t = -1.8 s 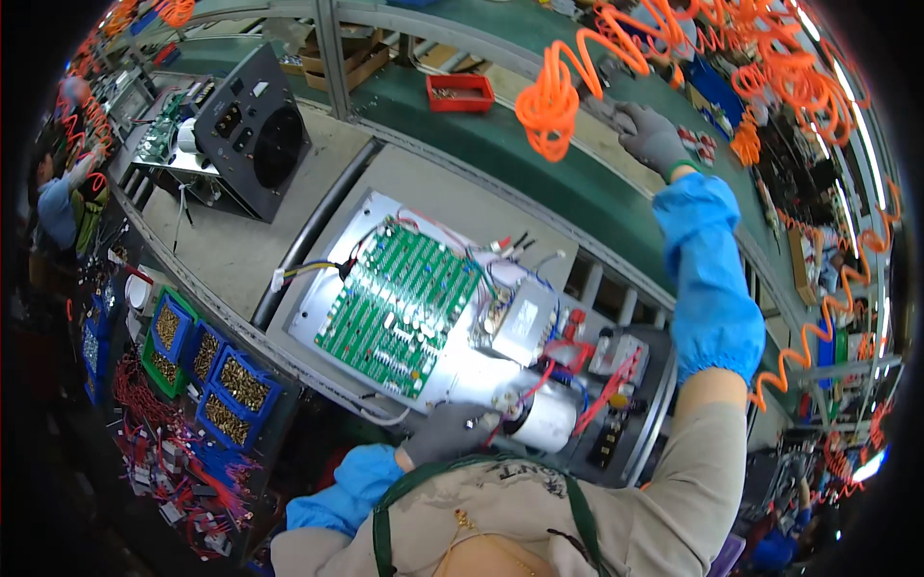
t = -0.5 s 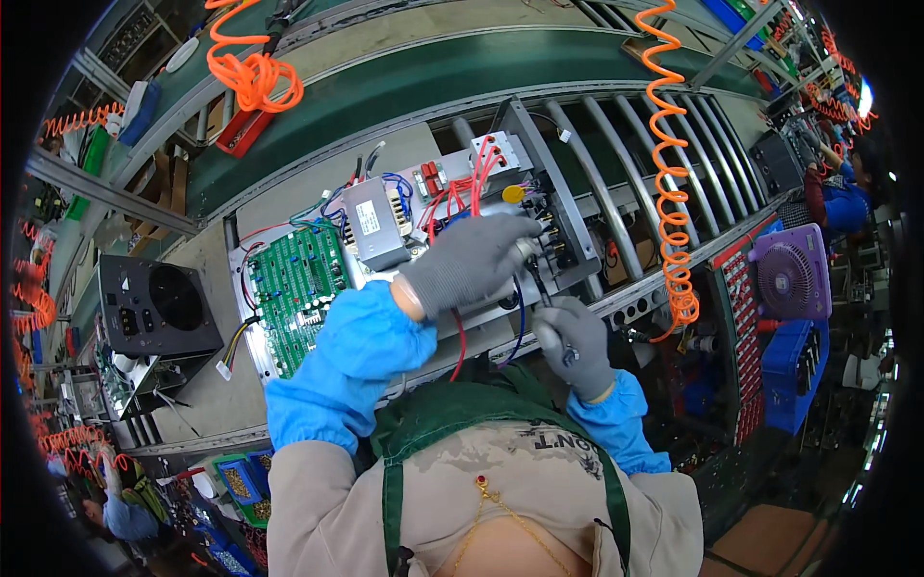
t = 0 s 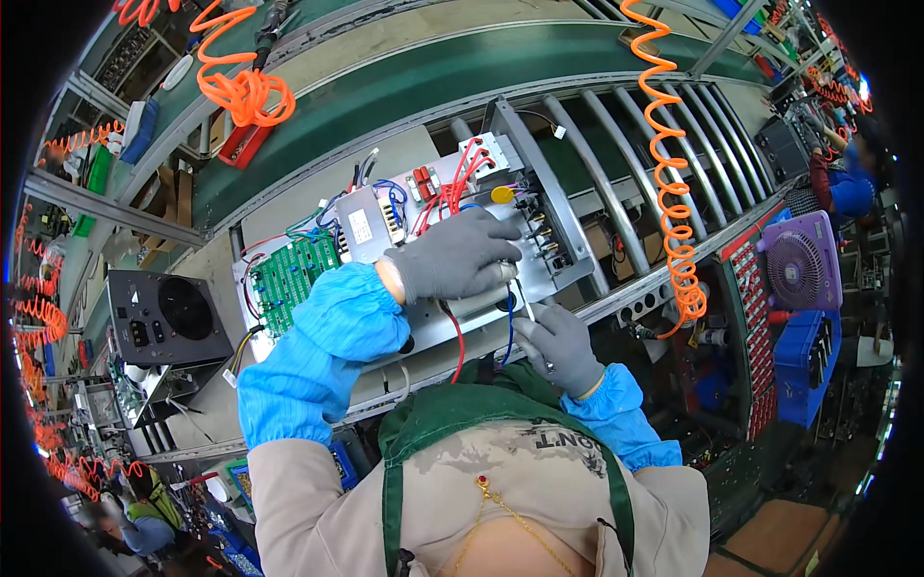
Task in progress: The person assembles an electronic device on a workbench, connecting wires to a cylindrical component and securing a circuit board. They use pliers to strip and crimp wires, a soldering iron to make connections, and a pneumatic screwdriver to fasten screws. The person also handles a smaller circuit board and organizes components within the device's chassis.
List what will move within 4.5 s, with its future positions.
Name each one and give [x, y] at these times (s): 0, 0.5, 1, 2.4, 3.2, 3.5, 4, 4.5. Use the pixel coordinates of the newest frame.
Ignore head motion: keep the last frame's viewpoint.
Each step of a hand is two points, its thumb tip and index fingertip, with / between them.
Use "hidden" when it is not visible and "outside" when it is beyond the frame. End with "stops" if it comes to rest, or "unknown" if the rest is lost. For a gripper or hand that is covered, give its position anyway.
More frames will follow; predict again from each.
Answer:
slim metal socket wrench: [524, 300] [528, 308] [525, 315] [519, 305] [521, 304] [522, 322] [535, 301] [512, 293]
left hand: [510, 267]/[515, 253] [538, 254]/[511, 254] [548, 254]/[504, 256] [552, 241]/[499, 257] stops
right hand: [521, 340]/[521, 324] [549, 345]/[527, 340] [533, 345]/[534, 353] [517, 337]/[516, 344] [525, 332]/[522, 348] [542, 318]/[535, 346] [532, 321]/[522, 344] [507, 308]/[523, 333]

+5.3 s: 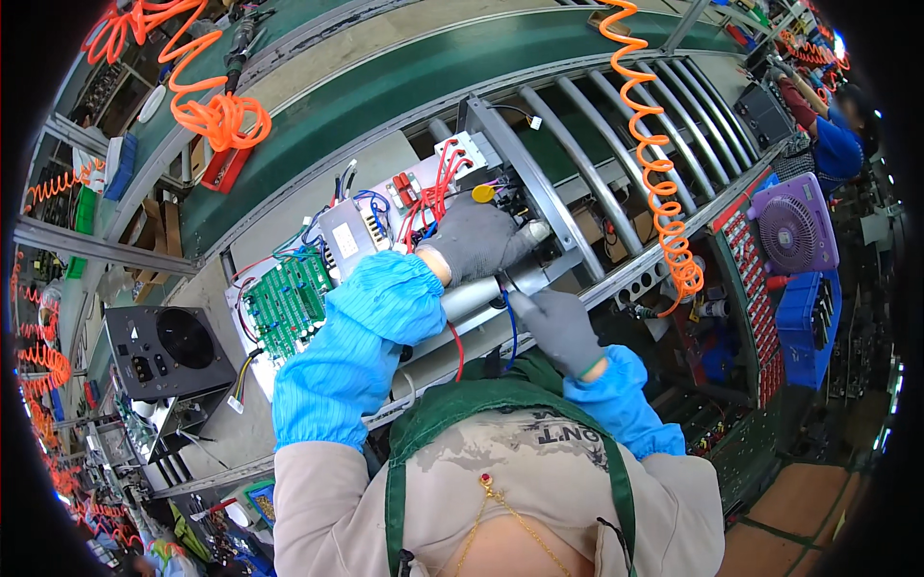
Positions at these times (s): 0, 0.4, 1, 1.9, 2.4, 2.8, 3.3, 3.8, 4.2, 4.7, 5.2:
slim metal socket wrench: [514, 288] [510, 287] [511, 313] [512, 299] [517, 296] [514, 295] [519, 294] [520, 296] [514, 296] [518, 300] [510, 288]
right hand: [515, 305]/[530, 323] [502, 309]/[520, 316] [519, 335]/[501, 317] [510, 348]/[503, 324] [528, 332]/[521, 333] [518, 330]/[524, 336] [535, 338]/[536, 347] [544, 327]/[536, 345] [540, 301]/[521, 331] [532, 308]/[522, 341] [518, 307]/[515, 326]

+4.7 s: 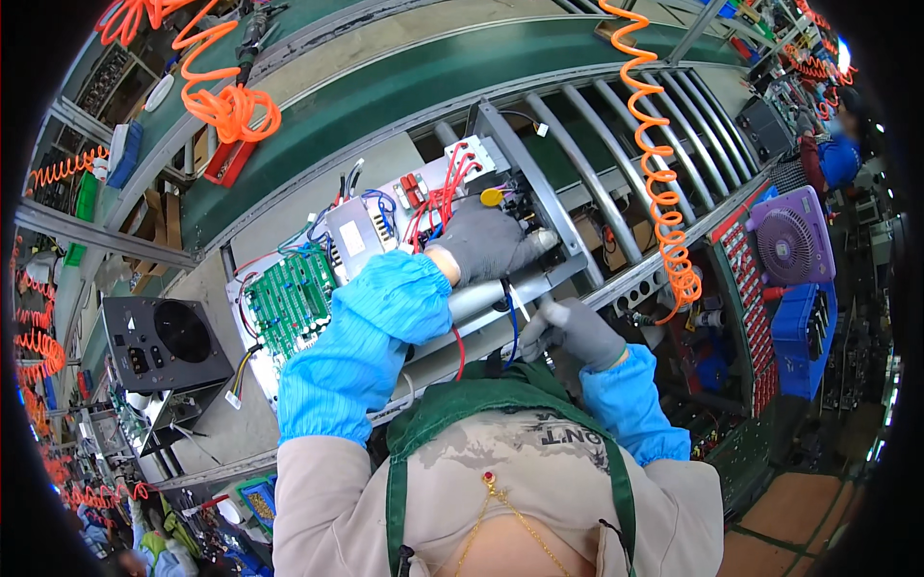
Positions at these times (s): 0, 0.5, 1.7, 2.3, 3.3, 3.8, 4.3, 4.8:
slim metal socket wrench: [520, 304] [513, 293] [517, 378] hidden hidden hidden hidden hidden
thick red wire with ring terminal: [461, 348] [461, 348] [461, 348] [461, 348] [461, 348] [482, 363] [505, 323] [486, 240]
thick blue wire with ring terminal: [514, 325] [514, 325] [514, 325] [514, 325] [518, 357] [519, 350] [527, 364] [527, 269]
left hand: [550, 241]/[494, 256] [552, 245]/[496, 259] [496, 379]/[502, 358] [365, 563]/[377, 567] [420, 454]/[413, 446] [523, 410]/[527, 398] [516, 372]/[510, 354] [496, 284]/[501, 281]
right hand: [534, 313]/[523, 345] [521, 312]/[517, 330] [553, 376]/[539, 381] [550, 270]/[553, 243] [509, 343]/[496, 349] [491, 357]/[497, 354] [513, 362]/[513, 362] [494, 272]/[512, 264]

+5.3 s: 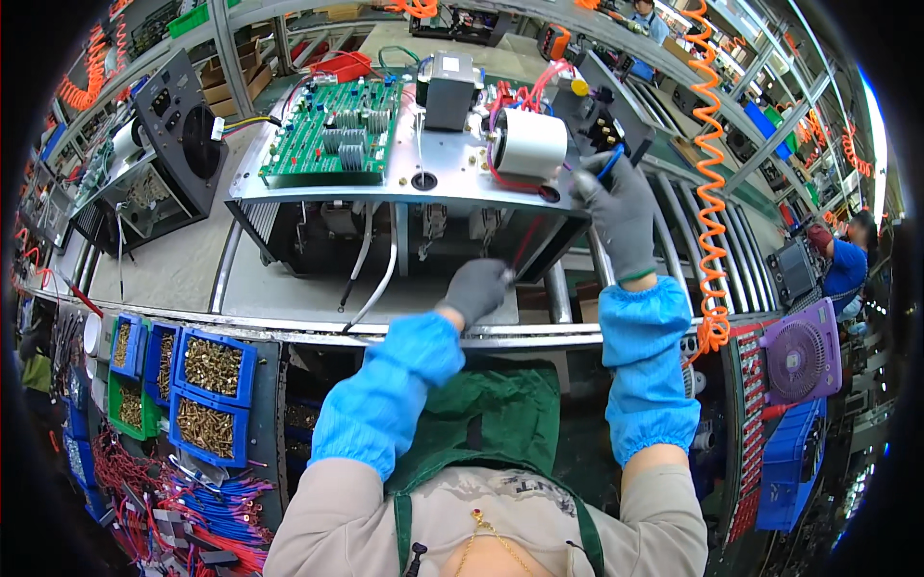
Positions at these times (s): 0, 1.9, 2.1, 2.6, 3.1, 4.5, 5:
thick red wire with ring terminal: [528, 238] [543, 230] [544, 231] [558, 249] stops
thick blue wire with ring terminal: [611, 162] [553, 196] [552, 188] [558, 193] stops
white sleeved cable with black tip: [385, 277] [385, 277] [385, 277] [385, 277] [385, 277] [385, 277] [416, 266]
left hand: [518, 270]/[508, 277] [540, 253]/[535, 266] [541, 257]/[537, 276] [460, 256]/[446, 251] [445, 259]/[444, 265] [437, 304]/[422, 283] [353, 290]/[369, 270]
right hand: [575, 183]/[580, 179] [571, 196]/[578, 187] [560, 191]/[572, 187] [561, 209]/[569, 177] [572, 213]/[578, 186] [551, 234]/[548, 201] [421, 291]/[409, 294]

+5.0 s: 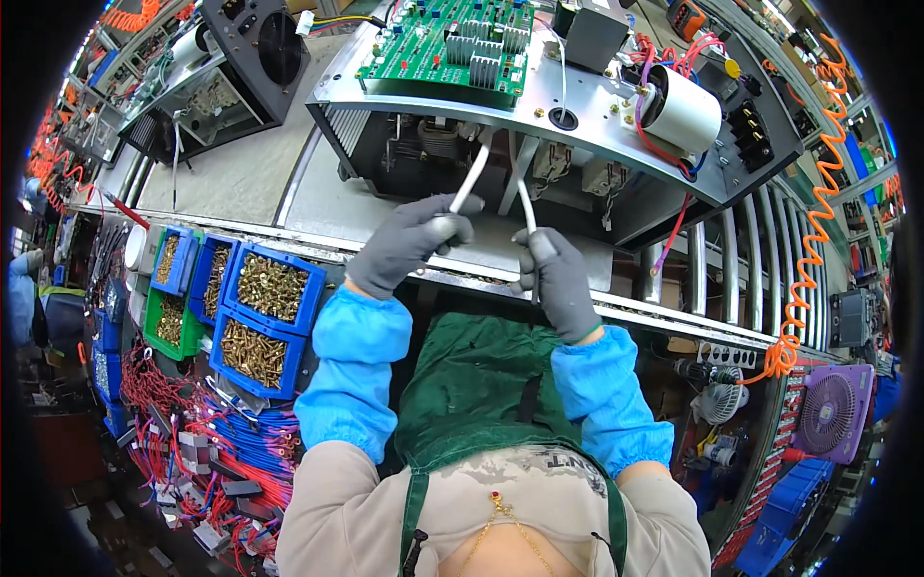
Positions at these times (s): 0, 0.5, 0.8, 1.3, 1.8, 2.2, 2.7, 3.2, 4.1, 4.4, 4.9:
white sleeved cable with black tip: [527, 209] [482, 260] [471, 231] [400, 144] [406, 145] [442, 159] [580, 222] [569, 219] hidden hidden hidden
white sleeved cable with black tip: [469, 179] [477, 192] [477, 192] [477, 192] [477, 192] [477, 192] [477, 192] [477, 192] [462, 155] [467, 158] [470, 155]
left hand: [454, 224]/[473, 204] [450, 226]/[460, 219] [428, 214]/[429, 209] [441, 176]/[445, 168] [453, 178]/[455, 171] [537, 209]/[512, 173] [526, 183]/[514, 147] [529, 191]/[512, 143] [460, 211]/[455, 208] [473, 213]/[474, 208] [502, 198]/[501, 194]
right hand: [526, 238]/[510, 237] [518, 263]/[490, 283] [513, 264]/[515, 255] [539, 210]/[542, 201] [516, 206]/[527, 210] [533, 219]/[541, 221] [628, 252]/[628, 240] [588, 224]/[593, 214] [543, 221]/[549, 204] [540, 215]/[542, 202] [533, 218]/[538, 213]

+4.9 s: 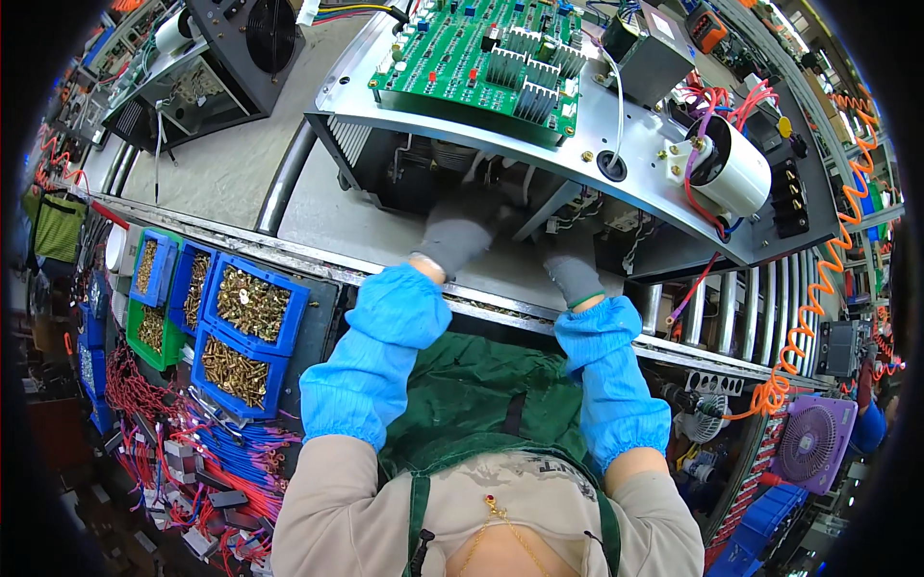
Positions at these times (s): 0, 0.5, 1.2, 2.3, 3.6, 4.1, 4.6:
thin twisted red and black wire: hidden hidden hidden hidden [484, 323] [426, 249] [579, 228]
left hand: [505, 216]/[505, 210] [557, 220]/[493, 154] [559, 226]/[538, 225] [192, 277]/[181, 258] [470, 340]/[496, 338] [253, 352]/[267, 268] [553, 247]/[560, 221]
right hand: [536, 236]/[541, 230] [549, 228]/[558, 227] [593, 239]/[598, 235] [565, 229]/[578, 204] [501, 351]/[492, 308] [544, 253]/[566, 222] [644, 199]/[635, 178]

